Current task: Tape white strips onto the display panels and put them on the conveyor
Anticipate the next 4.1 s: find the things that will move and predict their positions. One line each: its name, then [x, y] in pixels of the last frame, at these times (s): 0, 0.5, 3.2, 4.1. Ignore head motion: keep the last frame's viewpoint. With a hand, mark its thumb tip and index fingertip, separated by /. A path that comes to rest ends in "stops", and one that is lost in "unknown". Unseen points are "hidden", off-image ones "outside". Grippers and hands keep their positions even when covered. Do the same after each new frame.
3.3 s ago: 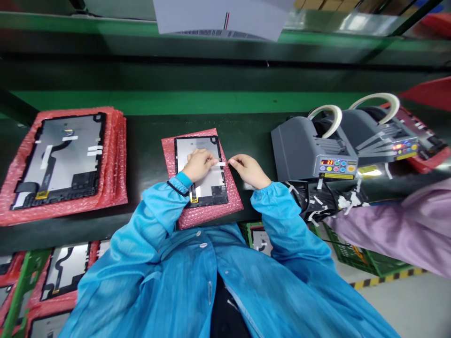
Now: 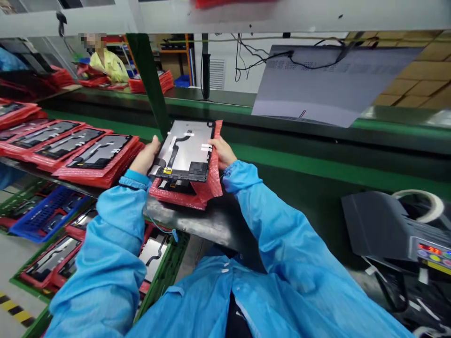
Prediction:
display panel on red bubble wrap: [185, 150] [184, 135] hidden hidden
white tape strip: [206, 149] [207, 138] hidden hidden
white tape strip: [206, 146] [208, 135] hidden hidden
left hand: [160, 137]/[166, 141] [169, 149]/[169, 153] [282, 254]/[280, 247] [285, 252]/[283, 247]
right hand: [205, 135]/[204, 133] [206, 131]/[208, 130] outside outside

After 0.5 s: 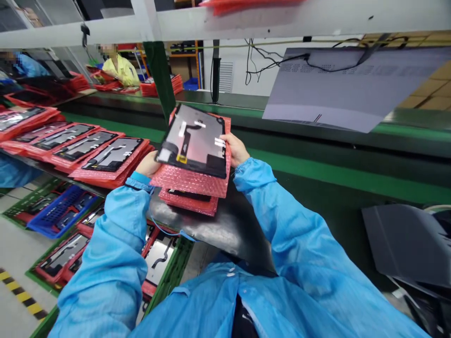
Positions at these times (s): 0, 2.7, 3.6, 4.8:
display panel on red bubble wrap: [195, 141] hidden hidden [205, 173]
display panel on red bubble wrap: hidden outside outside [296, 226]
white tape strip: [219, 145] hidden hidden [216, 174]
white tape strip: [220, 141] hidden hidden [217, 171]
left hand: [179, 155]/[179, 158] [295, 268]/[294, 260] [298, 265]/[297, 260] [263, 212]/[263, 190]
right hand: [217, 137]/[219, 136] outside outside outside/[429, 307]

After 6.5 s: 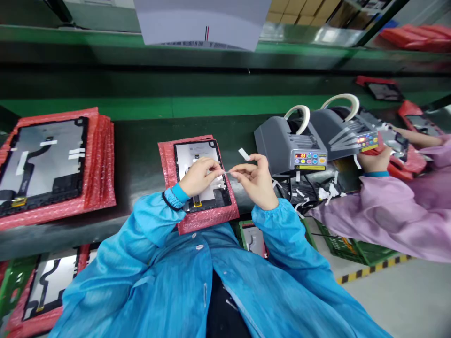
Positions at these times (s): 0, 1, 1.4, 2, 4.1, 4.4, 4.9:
white tape strip: [244, 154] [231, 157] [230, 159] [222, 165] hidden hidden [220, 166]
left hand: [223, 171]/[217, 175] [216, 171]/[214, 175] [216, 172]/[213, 177] [216, 161]/[214, 165] unknown
right hand: [231, 173]/[247, 163] [224, 172]/[234, 162] [223, 173]/[233, 162] [223, 168]/[225, 168] unknown

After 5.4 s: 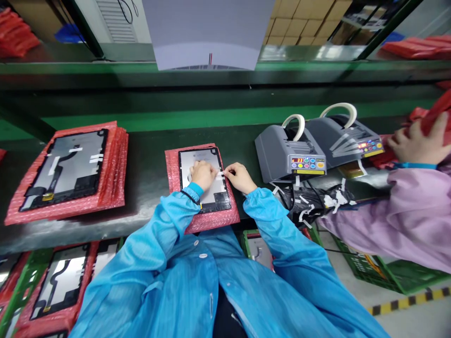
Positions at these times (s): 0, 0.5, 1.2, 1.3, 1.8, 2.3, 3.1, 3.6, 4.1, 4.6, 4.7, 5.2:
display panel on red bubble wrap: [204, 180] [204, 180] [204, 180] [204, 180] [205, 179] [105, 163] [71, 164] stops
white tape strip: [221, 173] [221, 173] [219, 174] [219, 174] [225, 170] [140, 147] [95, 154] stops
white tape strip: [221, 177] [221, 177] [221, 177] [221, 177] [224, 175] [138, 154] [95, 158] stops
white tape strip: hidden hidden hidden hidden hidden hidden [290, 184] [298, 179] [199, 163] [200, 166] stops
left hand: [216, 171]/[214, 176] [216, 172]/[214, 176] [218, 176]/[217, 174] [208, 175]/[208, 173] [178, 176]/[179, 180] [40, 150]/[47, 154] [56, 164]/[50, 153] [191, 168]/[193, 167] [196, 185]/[200, 171] [196, 187]/[200, 172] unknown
right hand: [224, 172]/[224, 175] [224, 174]/[223, 177] [228, 183]/[220, 177] [230, 180]/[223, 177] [224, 166]/[224, 171] [115, 142]/[117, 125] [163, 209]/[165, 209] [305, 179]/[300, 188] [205, 162]/[207, 166] [202, 163]/[202, 167] [201, 163]/[202, 167] [213, 163]/[219, 168]

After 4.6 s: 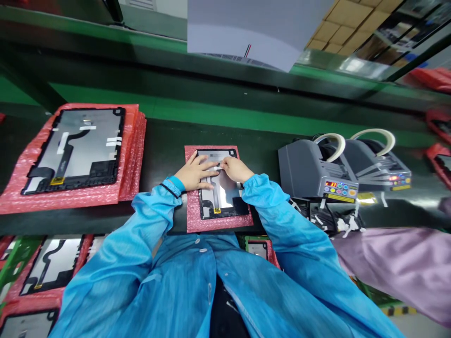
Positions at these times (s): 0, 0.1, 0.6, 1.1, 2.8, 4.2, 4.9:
white tape strip: hidden hidden hidden hidden [272, 207] [239, 180] [237, 182]
white tape strip: hidden hidden hidden hidden [322, 232] [254, 166] [250, 166]
right hand: [222, 164]/[220, 168] [221, 165]/[220, 168] [235, 168]/[240, 174] [339, 202]/[324, 206] [244, 209]/[248, 203] [242, 179]/[254, 170] [243, 182]/[250, 170]

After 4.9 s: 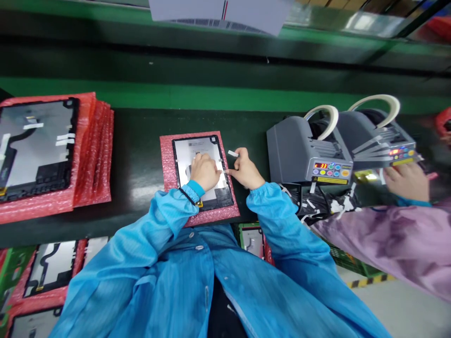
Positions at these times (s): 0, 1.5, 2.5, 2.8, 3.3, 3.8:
display panel on red bubble wrap: [202, 174] [202, 174] [202, 174] [200, 176] outside outside
white tape strip: [199, 160] [199, 160] [199, 160] [195, 158] outside hidden
white tape strip: [222, 172] [222, 171] [222, 171] [220, 169] [25, 127] outside
white tape strip: [233, 153] [223, 165] [221, 168] [219, 166] [18, 121] outside
left hand: [220, 171]/[216, 175] [219, 163]/[215, 167] [180, 160]/[174, 161] [171, 177]/[171, 178] outside outside
right hand: [227, 172]/[233, 158] [226, 164]/[224, 166] [229, 168]/[226, 165] [213, 171]/[220, 172] [19, 123]/[27, 119] [135, 182]/[140, 174]

